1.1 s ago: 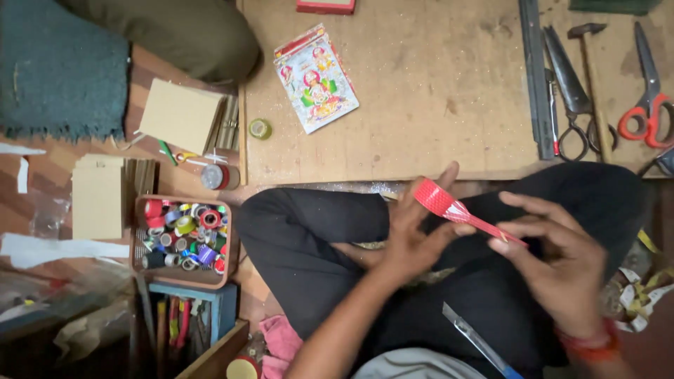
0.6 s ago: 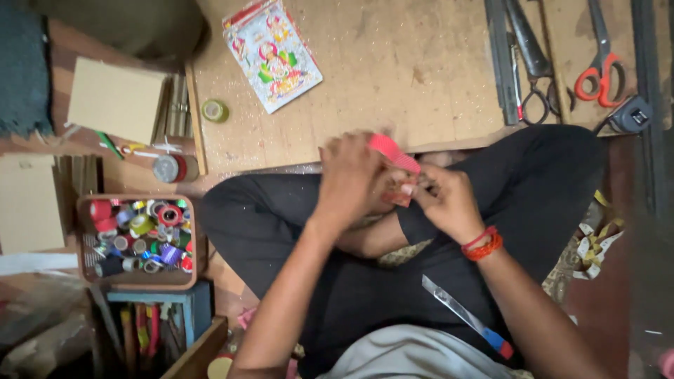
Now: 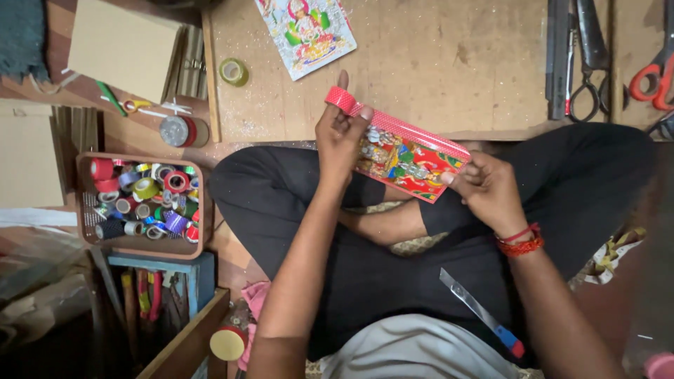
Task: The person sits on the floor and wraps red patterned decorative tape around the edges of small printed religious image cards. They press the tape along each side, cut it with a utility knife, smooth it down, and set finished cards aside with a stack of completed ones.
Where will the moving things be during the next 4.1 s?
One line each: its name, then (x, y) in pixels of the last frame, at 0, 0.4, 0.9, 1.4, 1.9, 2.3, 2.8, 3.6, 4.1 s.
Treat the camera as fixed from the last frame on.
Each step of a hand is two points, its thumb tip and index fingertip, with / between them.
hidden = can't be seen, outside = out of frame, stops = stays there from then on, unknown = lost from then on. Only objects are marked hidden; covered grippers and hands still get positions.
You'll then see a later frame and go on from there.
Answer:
red patterned tape roll: (340, 100) (342, 100) (342, 103) (339, 106) (321, 122) (334, 123) (341, 123) (340, 135) (353, 124)
red religious image card: (409, 160) (408, 159) (407, 160) (404, 166) (394, 163) (391, 159) (414, 161) (405, 158) (416, 166)
left hand: (371, 111)/(344, 75) (370, 113)/(344, 76) (370, 113)/(340, 80) (360, 108)/(337, 75) (362, 131)/(317, 95) (367, 130)/(328, 98) (374, 125)/(336, 99) (377, 147)/(331, 112) (391, 148)/(356, 103)
right hand: (445, 176)/(447, 164) (444, 178)/(447, 165) (462, 163)/(455, 150) (361, 137)/(358, 113) (395, 137)/(401, 142) (395, 153)/(389, 126) (456, 180)/(461, 139) (379, 146)/(374, 134) (457, 182)/(464, 173)

